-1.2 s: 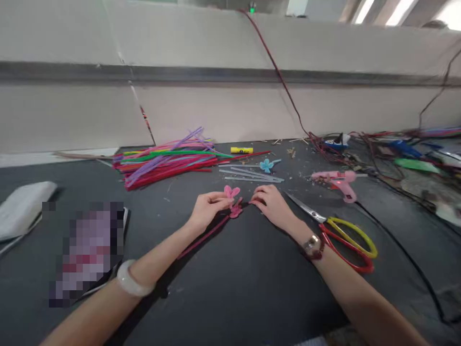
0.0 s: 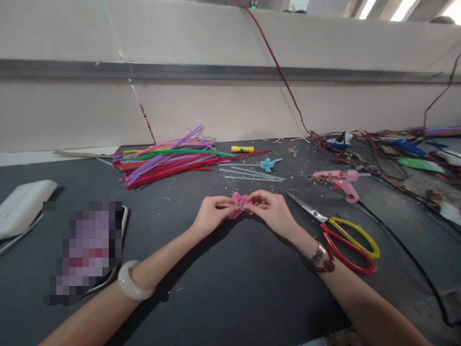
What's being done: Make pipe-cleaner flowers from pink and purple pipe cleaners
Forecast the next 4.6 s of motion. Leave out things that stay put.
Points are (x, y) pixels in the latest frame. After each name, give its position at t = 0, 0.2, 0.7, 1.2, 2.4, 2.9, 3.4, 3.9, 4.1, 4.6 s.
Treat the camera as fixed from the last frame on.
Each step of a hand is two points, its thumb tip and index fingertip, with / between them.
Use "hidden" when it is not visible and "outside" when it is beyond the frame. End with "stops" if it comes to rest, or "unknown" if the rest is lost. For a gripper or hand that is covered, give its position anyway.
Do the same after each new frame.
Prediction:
pink pipe-cleaner flower: (238, 202) (240, 202) (239, 199) (228, 190) (235, 197) (236, 197) (234, 195) (238, 199) (237, 201) (239, 203)
left hand: (240, 208)/(240, 206) (242, 209)/(242, 207) (239, 208)/(238, 205) (232, 197)/(228, 195) (238, 203)/(234, 200) (240, 204)/(236, 202) (237, 202)/(234, 200) (240, 206)/(239, 203) (240, 207)/(239, 204) (242, 211)/(241, 207)
right hand: (247, 207)/(245, 202) (248, 204)/(248, 203) (250, 197)/(247, 195) (244, 204)/(240, 207) (241, 206)/(241, 207) (242, 207)/(237, 207) (244, 204)/(241, 199) (243, 205)/(243, 204) (244, 207)/(239, 192) (245, 209)/(238, 202)

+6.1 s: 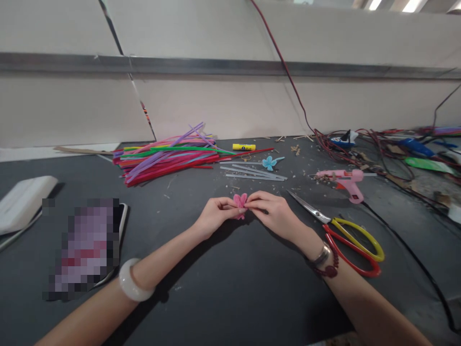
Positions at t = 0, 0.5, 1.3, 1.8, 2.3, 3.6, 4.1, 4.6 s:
right hand: (251, 208)/(241, 209) (254, 201)/(247, 192) (254, 193)/(248, 192) (248, 202)/(247, 197) (248, 204)/(247, 197) (244, 207)/(242, 193) (246, 206)/(244, 200) (254, 196)/(250, 188)

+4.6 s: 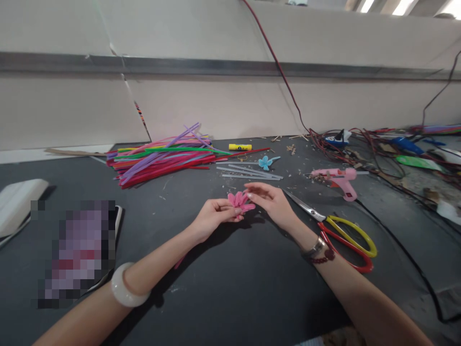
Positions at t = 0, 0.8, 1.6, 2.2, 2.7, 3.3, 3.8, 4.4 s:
pink pipe-cleaner flower: (240, 202) (243, 211) (245, 214) (238, 200) (243, 199) (241, 202) (258, 181) (246, 193)
pink pipe-cleaner petal: hidden hidden hidden hidden hidden hidden (231, 212) (234, 203)
left hand: (241, 210)/(242, 212) (244, 218)/(247, 215) (240, 217)/(245, 215) (233, 201)/(235, 200) (236, 203)/(235, 202) (240, 212)/(238, 209) (220, 201)/(221, 201) (228, 204)/(232, 208)
right hand: (250, 196)/(246, 188) (244, 205)/(239, 203) (248, 208)/(243, 207) (243, 204)/(237, 195) (236, 208)/(229, 208) (237, 212)/(237, 221) (255, 187)/(251, 189) (243, 202)/(241, 202)

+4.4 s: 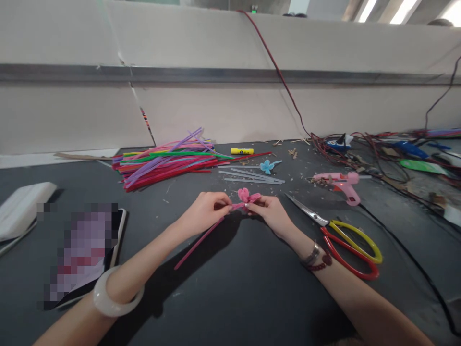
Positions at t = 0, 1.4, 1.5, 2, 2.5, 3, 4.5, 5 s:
left hand: (230, 208)/(234, 212) (235, 199)/(235, 202) (234, 198)/(234, 202) (233, 199)/(230, 204) (236, 204)/(234, 207) (234, 201)/(237, 203) (239, 207)/(242, 199) (237, 206)/(240, 199)

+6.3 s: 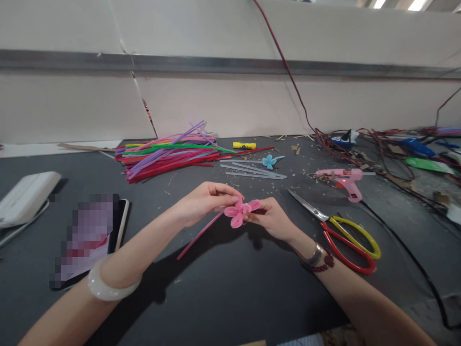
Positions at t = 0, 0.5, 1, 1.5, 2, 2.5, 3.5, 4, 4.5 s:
pink pipe-cleaner flower: (241, 211) (239, 214) (239, 212) (236, 215) (243, 200) (243, 198) (243, 197) (240, 193) (238, 194)
left hand: (239, 200)/(244, 201) (244, 204)/(245, 206) (242, 202)/(247, 203) (241, 206)/(244, 209) (239, 207)/(244, 201) (243, 206)/(243, 213) (244, 204)/(247, 213) (241, 201)/(245, 203) (240, 201)/(243, 202)
right hand: (242, 218)/(238, 218) (240, 220)/(237, 224) (240, 219)/(237, 221) (238, 222)/(234, 223) (244, 209)/(243, 210) (245, 207)/(243, 205) (245, 205)/(239, 194) (245, 206)/(237, 196) (251, 199)/(242, 196)

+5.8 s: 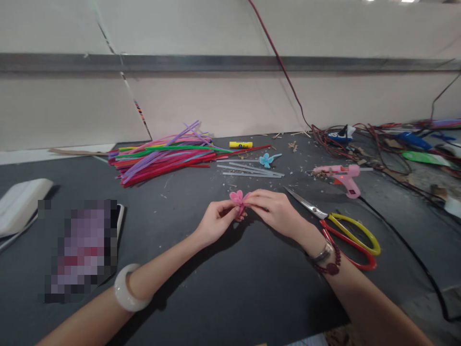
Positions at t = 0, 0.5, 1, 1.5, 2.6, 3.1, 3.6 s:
pink pipe-cleaner flower: (238, 200) (239, 199) (239, 201) (237, 204) (214, 177) (216, 176) (226, 184)
straight pink pipe cleaner: hidden hidden hidden hidden (192, 246) (213, 230) (263, 191)
left hand: (243, 209)/(248, 211) (241, 209)/(245, 211) (244, 211)/(245, 213) (242, 212)/(243, 210) (223, 185)/(224, 186) (224, 189)/(224, 187) (232, 196)/(233, 197)
right hand: (251, 206)/(242, 207) (248, 207)/(241, 202) (246, 207)/(242, 196) (249, 211)/(239, 199) (209, 241)/(207, 237) (228, 229)/(217, 233) (249, 197)/(243, 192)

